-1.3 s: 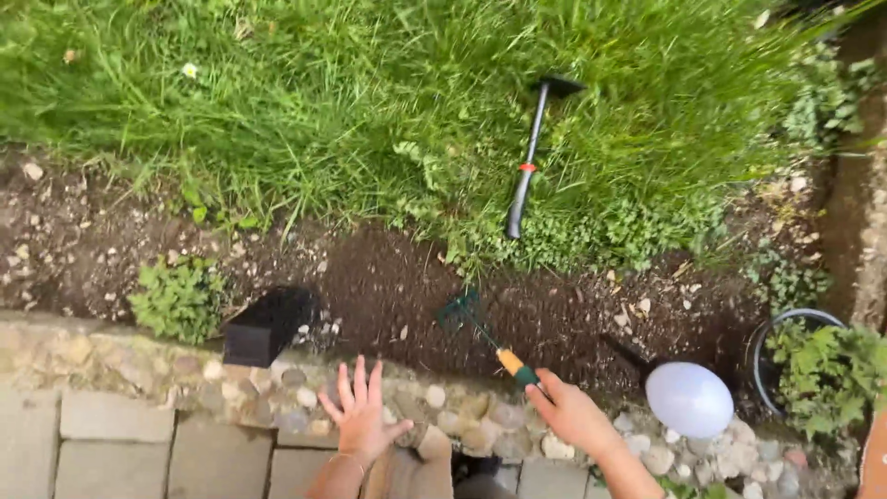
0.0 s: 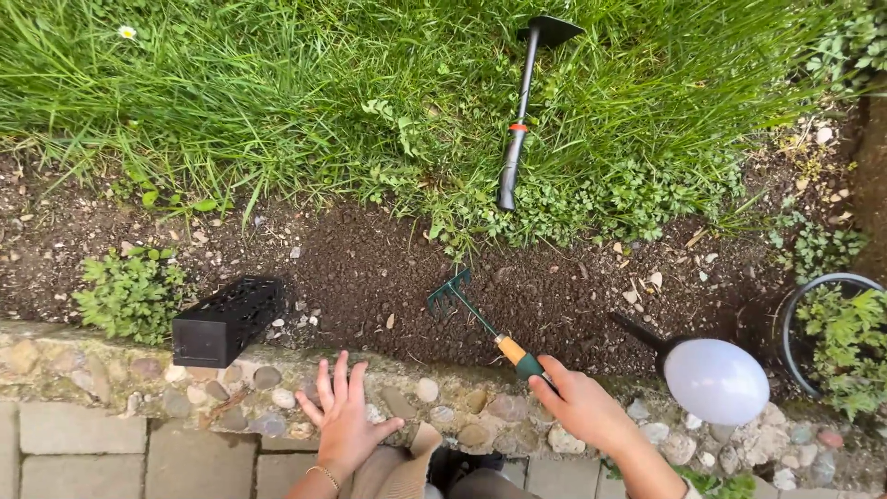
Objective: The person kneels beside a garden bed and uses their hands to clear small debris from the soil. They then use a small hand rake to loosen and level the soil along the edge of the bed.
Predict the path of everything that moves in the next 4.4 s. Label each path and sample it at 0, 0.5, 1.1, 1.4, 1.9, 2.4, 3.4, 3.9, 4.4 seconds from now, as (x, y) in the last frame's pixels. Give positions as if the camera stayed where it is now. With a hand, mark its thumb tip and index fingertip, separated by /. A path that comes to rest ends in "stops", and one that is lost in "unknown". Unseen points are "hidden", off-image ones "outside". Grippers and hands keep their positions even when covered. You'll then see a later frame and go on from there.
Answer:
small green hand rake with orange and green handle: (495, 334) (493, 332) (487, 337) (498, 351) (502, 334) (543, 345) (558, 341) (559, 336) (559, 331)
left hand: (402, 426)/(366, 367) (401, 420)/(363, 362) (403, 419)/(365, 362) (399, 418)/(362, 353) (408, 414)/(377, 346) (432, 377)/(399, 321) outside outside (551, 448)/(554, 421)
right hand: (531, 380)/(534, 379) (525, 385)/(537, 378) (516, 384)/(532, 387) (525, 397)/(536, 400) (523, 377)/(533, 378) (554, 397)/(568, 395) (570, 380)/(579, 393) (575, 372)/(586, 380) (572, 378)/(583, 381)

